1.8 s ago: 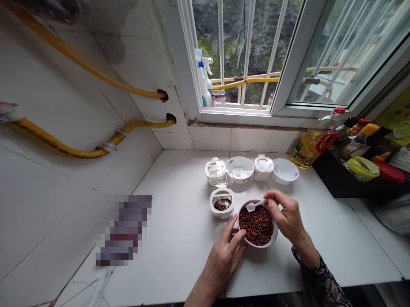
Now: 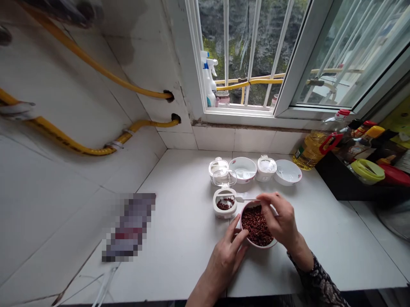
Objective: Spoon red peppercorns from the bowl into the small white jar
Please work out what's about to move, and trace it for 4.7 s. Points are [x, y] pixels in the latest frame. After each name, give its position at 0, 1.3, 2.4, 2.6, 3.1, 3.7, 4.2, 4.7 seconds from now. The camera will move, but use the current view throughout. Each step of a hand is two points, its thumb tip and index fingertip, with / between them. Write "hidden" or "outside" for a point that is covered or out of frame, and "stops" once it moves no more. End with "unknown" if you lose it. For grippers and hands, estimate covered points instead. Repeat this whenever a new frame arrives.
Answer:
small white plastic spoon: [246, 200] [260, 213] [258, 205] [254, 211] [258, 211] [251, 199] [249, 198] [255, 214]
right hand: [263, 201]/[254, 201] [271, 202]/[267, 205] [271, 200]/[265, 202] [266, 203]/[259, 206] [270, 201]/[266, 203] [266, 193]/[261, 194] [266, 197]/[259, 197] [265, 203]/[260, 207]

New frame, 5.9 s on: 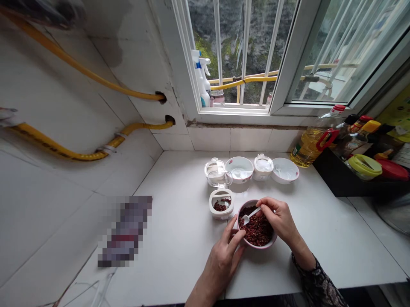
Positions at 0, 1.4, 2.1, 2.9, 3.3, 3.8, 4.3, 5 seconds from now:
small white plastic spoon: [251, 215] [254, 206] [252, 212] [246, 197] [245, 203] [251, 216] [252, 213] [255, 211]
right hand: [261, 205]/[257, 209] [266, 199]/[260, 202] [262, 203]/[258, 207] [262, 196]/[257, 195] [261, 202]/[254, 202] [260, 205]/[256, 209] [262, 203]/[258, 207] [265, 200]/[262, 202]

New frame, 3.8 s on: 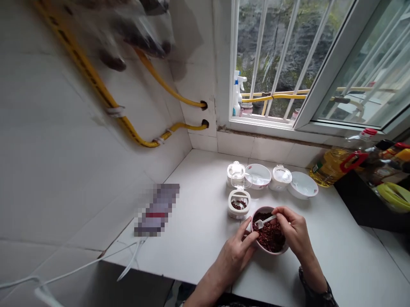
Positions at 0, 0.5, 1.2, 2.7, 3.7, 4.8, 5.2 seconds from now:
small white plastic spoon: [265, 221] [267, 219] [269, 217] [266, 219] [267, 209] [269, 221] [270, 220]
right hand: [275, 212]/[271, 216] [278, 211]/[273, 214] [281, 209]/[277, 211] [277, 212]/[271, 214] [282, 205]/[276, 206] [280, 213]/[274, 216] [282, 212]/[276, 214]

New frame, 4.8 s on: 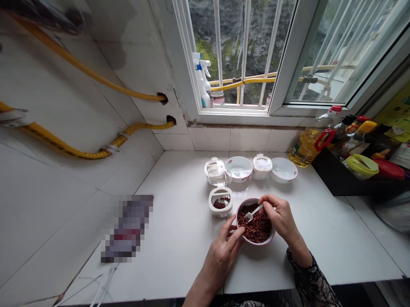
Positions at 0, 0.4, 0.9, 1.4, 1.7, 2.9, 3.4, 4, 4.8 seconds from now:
small white plastic spoon: [254, 212] [255, 211] [255, 211] [255, 210] [254, 212] [249, 210] [253, 211] [254, 210] [250, 200]
right hand: [263, 202]/[258, 206] [265, 201]/[260, 204] [264, 201]/[259, 205] [265, 200]/[261, 203] [264, 200]/[261, 203] [259, 203]/[252, 208] [263, 202]/[258, 206] [265, 201]/[259, 205] [263, 195]/[259, 196]

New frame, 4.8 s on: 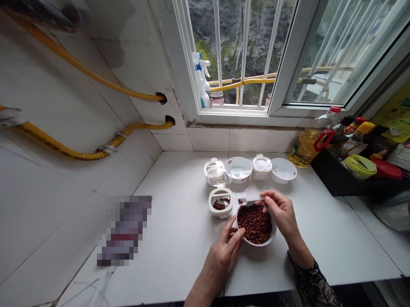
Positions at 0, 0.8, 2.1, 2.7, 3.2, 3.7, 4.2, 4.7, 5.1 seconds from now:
small white plastic spoon: [250, 201] [250, 213] [253, 207] [244, 202] [253, 211] [250, 211] [249, 214] [252, 212] [252, 211]
right hand: [263, 196]/[259, 197] [262, 205]/[257, 209] [266, 198]/[262, 200] [262, 202]/[254, 202] [263, 203]/[257, 208] [261, 204]/[254, 208] [260, 205]/[254, 209] [264, 202]/[259, 207] [265, 200]/[260, 204]

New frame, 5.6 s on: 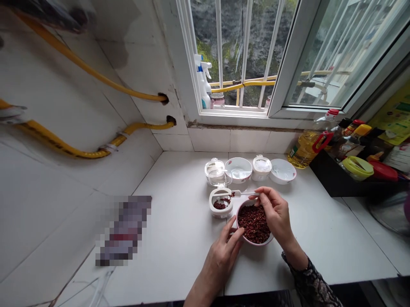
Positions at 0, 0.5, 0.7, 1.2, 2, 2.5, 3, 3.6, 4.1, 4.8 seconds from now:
small white plastic spoon: [244, 194] [252, 201] [252, 207] [254, 209] [253, 210] [251, 206] [235, 200] [251, 212] [254, 211] [253, 210]
right hand: [262, 192]/[256, 192] [266, 198]/[258, 200] [262, 201]/[255, 206] [265, 201]/[259, 204] [264, 201]/[260, 205] [263, 197]/[260, 200] [252, 203]/[241, 203] [262, 203]/[256, 207] [265, 203]/[259, 206] [264, 201]/[260, 204]

